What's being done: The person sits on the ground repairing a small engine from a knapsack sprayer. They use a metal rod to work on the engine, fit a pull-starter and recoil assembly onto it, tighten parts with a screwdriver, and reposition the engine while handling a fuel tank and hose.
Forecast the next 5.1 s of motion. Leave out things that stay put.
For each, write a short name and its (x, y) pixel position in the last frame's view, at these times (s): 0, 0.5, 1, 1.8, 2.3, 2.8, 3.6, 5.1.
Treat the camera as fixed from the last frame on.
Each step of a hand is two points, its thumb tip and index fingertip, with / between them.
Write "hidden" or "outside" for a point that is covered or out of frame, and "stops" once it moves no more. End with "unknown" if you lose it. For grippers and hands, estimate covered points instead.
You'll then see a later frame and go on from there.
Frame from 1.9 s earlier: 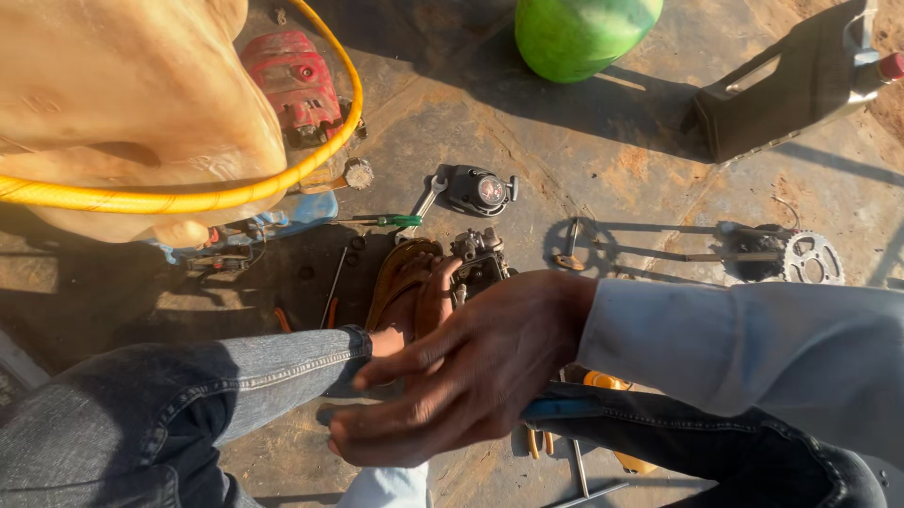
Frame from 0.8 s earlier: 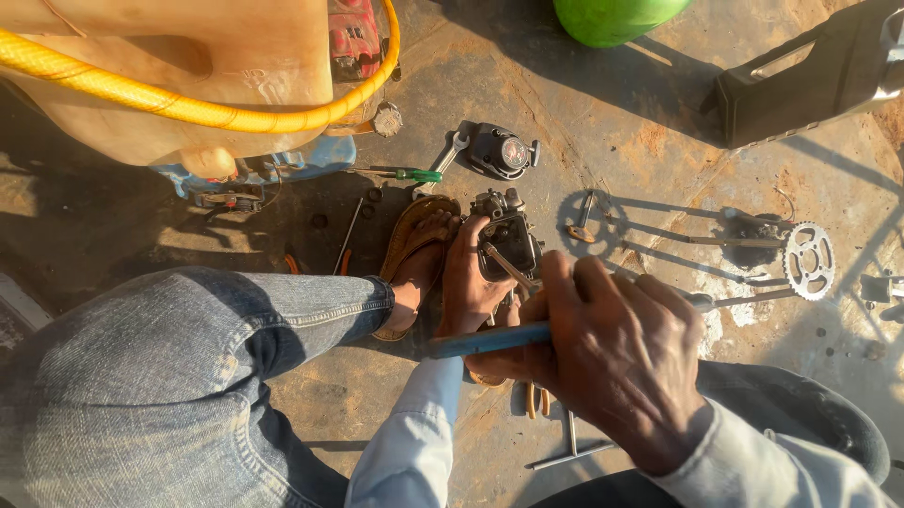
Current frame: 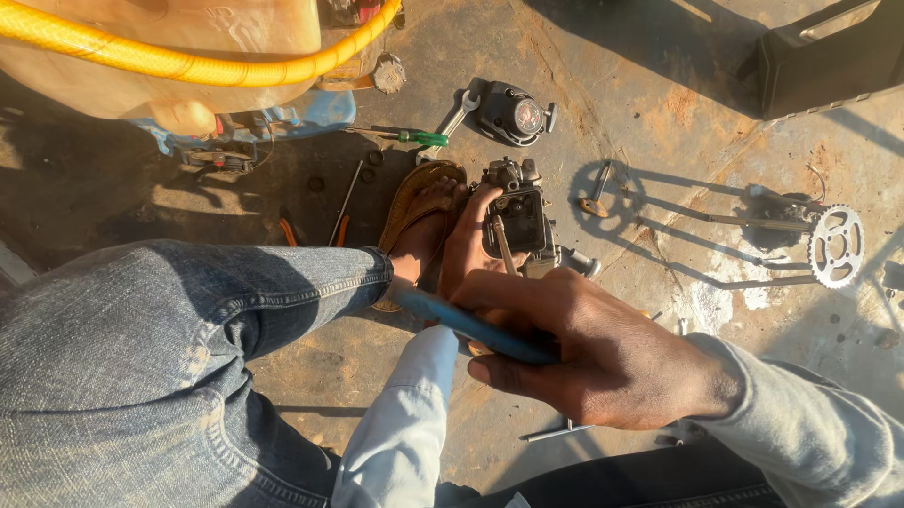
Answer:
blue-handled T socket wrench: (492, 333) (603, 305) (699, 252) (630, 301) (604, 300) stops
small grey metal engine: (520, 226) (523, 212) (529, 238) (526, 238) (521, 228) (514, 228) (505, 229) (483, 207)
left hand: (536, 249)/(508, 173) (543, 250)/(502, 163) (546, 243)/(501, 190) (530, 218)/(496, 167) (537, 209)/(506, 163) (518, 208)/(496, 162) (463, 201)/(449, 162) (499, 160)/(535, 88)
right hand: (473, 372)/(449, 331) (620, 379)/(597, 351) (690, 266)/(698, 243) (570, 321)/(570, 304) (530, 302)/(536, 231) (523, 306)/(540, 236) (540, 294)/(557, 241) (524, 279)/(531, 255)

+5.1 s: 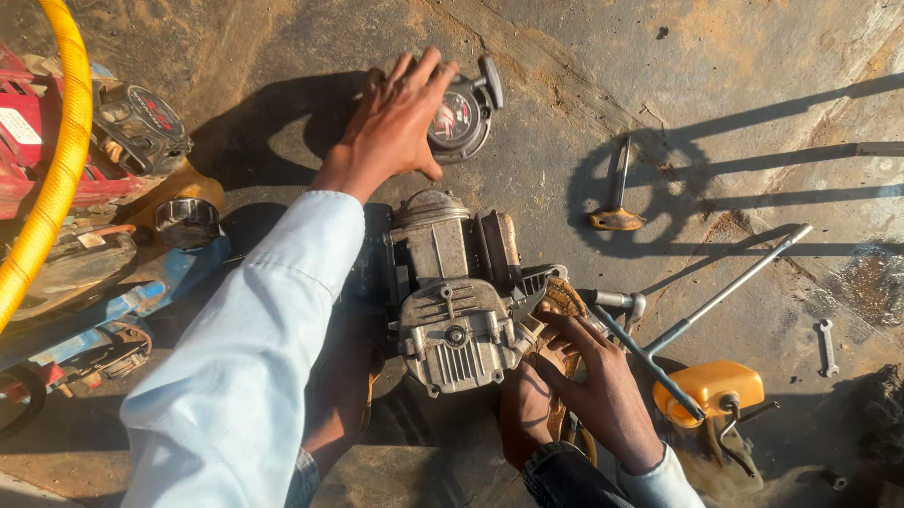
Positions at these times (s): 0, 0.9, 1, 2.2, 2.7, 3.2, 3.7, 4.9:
black recoil pull-starter: (445, 120) (384, 91) (384, 91) (384, 91) (384, 91) (384, 91) (384, 91) (457, 83)
orange plastic fuel tank: (713, 409) (713, 409) (713, 409) (495, 470) (422, 435) (440, 403) (432, 389) (279, 385)
right hand: (529, 366)/(541, 313) (733, 439)/(815, 396) (706, 488)/(793, 418) outside/(527, 408) (546, 470)/(546, 344) (567, 350)/(570, 314) (566, 317)/(559, 294) (488, 164)/(505, 87)

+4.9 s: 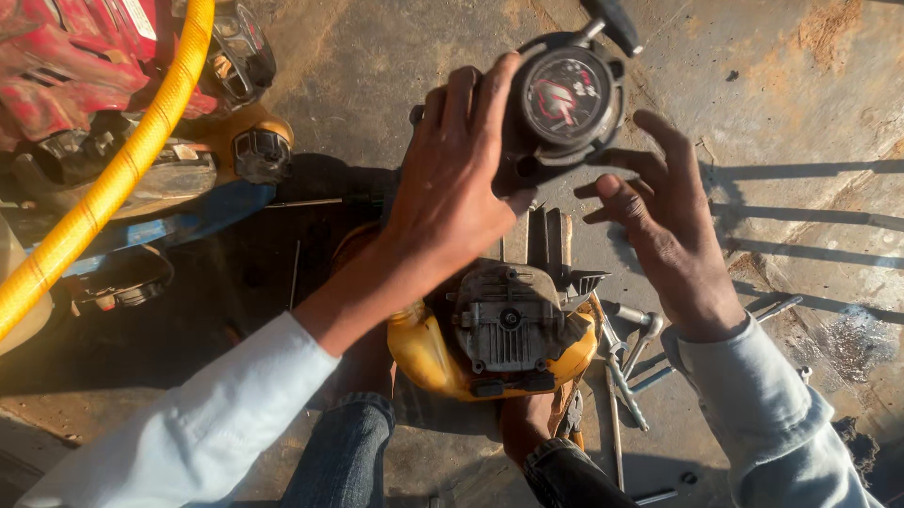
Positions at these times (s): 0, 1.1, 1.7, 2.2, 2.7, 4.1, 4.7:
black recoil pull-starter: (557, 106) (559, 323) (560, 279) (556, 209) (598, 130) (393, 101) (350, 209)
left hand: (534, 179)/(510, 24) (506, 394)/(502, 233) (463, 361)/(531, 184) (515, 281)/(541, 120) (705, 188)/(556, 12) (301, 216)/outside (137, 321)/(214, 76)
right hand: (605, 192)/(626, 124) (560, 245)/(562, 212) (595, 215)/(588, 153) (561, 191)/(581, 91) (638, 49)/(583, 40) (565, 79)/(547, 86) (523, 62)/(508, 90)

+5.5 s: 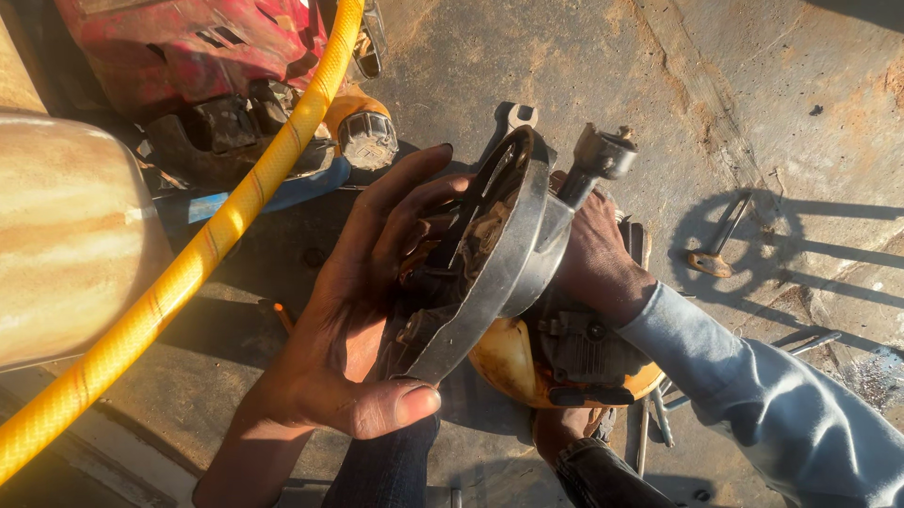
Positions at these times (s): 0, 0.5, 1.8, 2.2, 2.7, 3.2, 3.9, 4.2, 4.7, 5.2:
black recoil pull-starter: (497, 247) (507, 255) (648, 321) (662, 334) (621, 341) (617, 328) (615, 333) (618, 334) (611, 336) (607, 337)
left hand: (437, 392)/(431, 150) (442, 392)/(444, 157) (558, 390)/(626, 247) (613, 381)/(622, 267) (575, 388)/(567, 288) (568, 375)/(567, 271) (570, 384)/(564, 282) (603, 446)/(641, 264) (577, 448)/(627, 283) (553, 439)/(631, 289)
right hand: (529, 238)/(532, 212) (488, 259)/(494, 204) (757, 360)/(710, 285) (707, 347)/(672, 296) (653, 328)/(644, 301) (654, 309)/(648, 292) (669, 320)/(648, 275) (669, 318)/(647, 274) (689, 319)/(668, 293) (648, 338)/(650, 302)

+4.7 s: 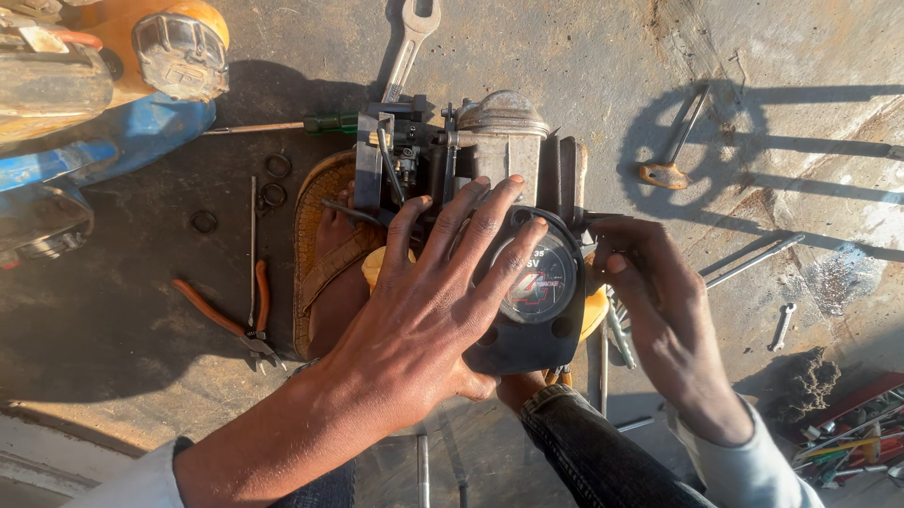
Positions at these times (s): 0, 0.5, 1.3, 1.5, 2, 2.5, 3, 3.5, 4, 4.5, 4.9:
small dark screw: hidden hidden hidden hidden hidden (586, 313) (602, 332) (573, 325) stops
left hand: (501, 407)/(536, 231) (478, 400)/(542, 237) (480, 363)/(548, 237) (479, 357)/(546, 231) (473, 357)/(547, 240) (460, 342)/(553, 243) (470, 345)/(558, 245) (455, 338)/(562, 249) (468, 340)/(573, 254) (482, 353)/(575, 252) (489, 361)/(574, 249)
right hand: (614, 260)/(595, 231) (576, 283)/(578, 242) (575, 268)/(576, 238) (570, 268)/(570, 239) (615, 270)/(595, 247) (603, 322)/(593, 306) (604, 340)/(601, 321) (581, 343)/(580, 318) (593, 348)/(581, 322) stops

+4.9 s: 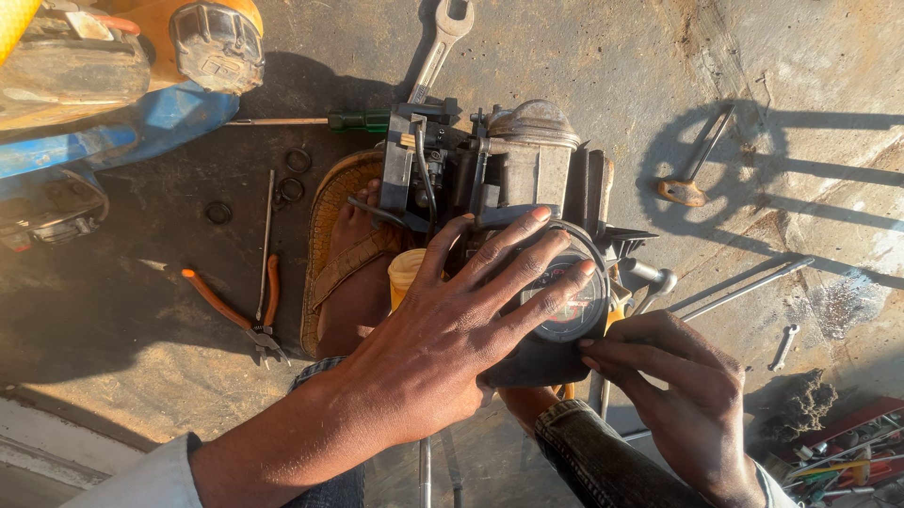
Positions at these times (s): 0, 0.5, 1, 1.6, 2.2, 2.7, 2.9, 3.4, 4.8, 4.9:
black recoil pull-starter: (555, 303) (551, 302) (549, 302) (545, 302) (543, 303) (544, 297) (543, 298) (545, 284) (552, 282) (551, 281)
small dark screw: hidden hidden hidden hidden (546, 371) (518, 358) (509, 353) hidden hidden hidden
left hand: (494, 375)/(591, 272) (493, 376)/(588, 271) (487, 375)/(583, 273) (475, 353)/(579, 274) (473, 321)/(575, 273) (496, 376)/(579, 269) (515, 395)/(579, 269) (520, 401)/(577, 264) (501, 372)/(552, 235) (504, 373)/(554, 234)
right hand: (597, 367)/(589, 343) (594, 366)/(584, 340) (586, 368)/(582, 343) (650, 368)/(623, 351) (567, 399)/(565, 361) (530, 401)/(535, 360) (501, 412)/(511, 360) (499, 406)/(490, 365) (496, 409)/(484, 360) (499, 406)/(489, 351)

